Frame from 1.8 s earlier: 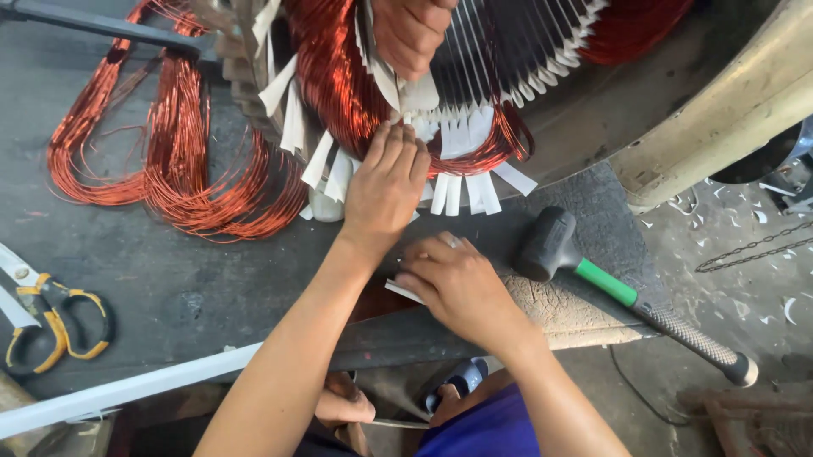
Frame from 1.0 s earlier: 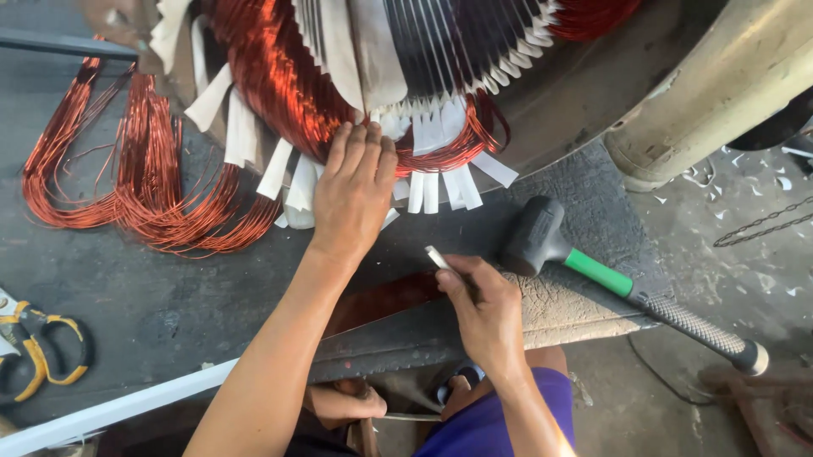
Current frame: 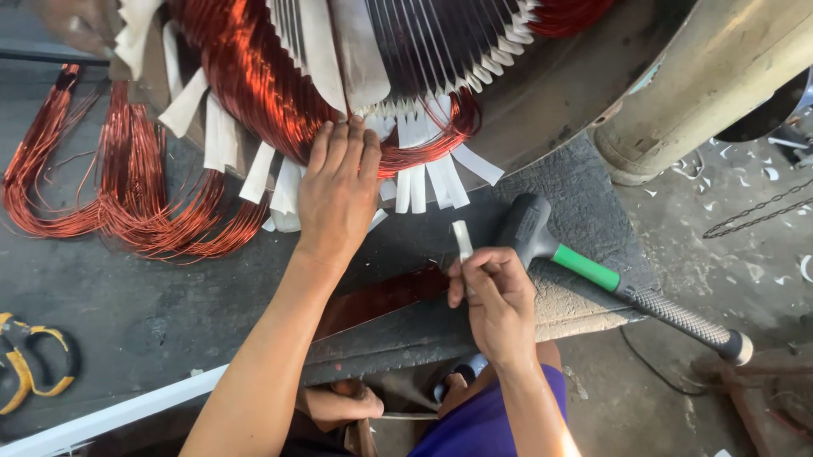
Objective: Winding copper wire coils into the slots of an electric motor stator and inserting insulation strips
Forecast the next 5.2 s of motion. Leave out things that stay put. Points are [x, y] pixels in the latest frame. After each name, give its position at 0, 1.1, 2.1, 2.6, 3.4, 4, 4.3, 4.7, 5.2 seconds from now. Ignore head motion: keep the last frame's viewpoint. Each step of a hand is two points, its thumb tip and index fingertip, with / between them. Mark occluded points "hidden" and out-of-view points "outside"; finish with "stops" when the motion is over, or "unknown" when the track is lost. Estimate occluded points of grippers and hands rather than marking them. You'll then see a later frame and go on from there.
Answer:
small folded white insulation strip: [464, 244] [462, 268] [446, 296] [448, 294] [446, 295] [448, 302] [448, 303] [416, 103] hidden
left hand: [380, 174]/[369, 137] [376, 158]/[372, 139] [375, 158]/[371, 139] [383, 177]/[370, 139] [378, 165]/[372, 143] [376, 154]/[375, 145] [375, 155]/[374, 155] [381, 154]/[378, 161] [358, 158]/[373, 149]
right hand: [469, 266]/[468, 260] [465, 270]/[447, 247] [442, 289]/[438, 275] [446, 290]/[439, 272] [443, 291]/[437, 275] [444, 289]/[434, 272] [444, 284]/[430, 270] [397, 106]/[401, 103] [337, 67]/[383, 62]

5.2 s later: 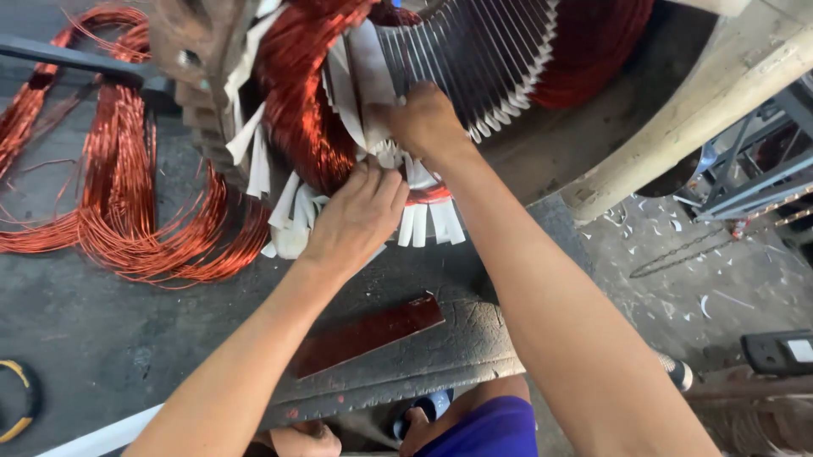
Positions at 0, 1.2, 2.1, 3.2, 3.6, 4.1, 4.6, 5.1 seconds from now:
small folded white insulation strip: hidden hidden hidden hidden [449, 90] [485, 81] [522, 72] [492, 257]
long off-white guide sheet: [371, 74] [367, 73] [379, 87] [375, 67] [419, 65] [473, 178] [509, 257] [537, 315]
long white guide sheet: [343, 86] [343, 86] [343, 86] [343, 86] [343, 86] [362, 78] [462, 56] [506, 339]
left hand: [372, 191]/[389, 183] [378, 194]/[398, 185] [388, 188]/[390, 193] [392, 187]/[395, 188] [385, 192]/[395, 185] [387, 185]/[397, 188] stops
right hand: [364, 107]/[401, 107] [369, 108]/[381, 124] [386, 112]/[396, 129] [370, 116]/[378, 128] [406, 106]/[431, 118] [361, 121]/[385, 135] [462, 111]/[461, 139] [531, 423]/[529, 420]

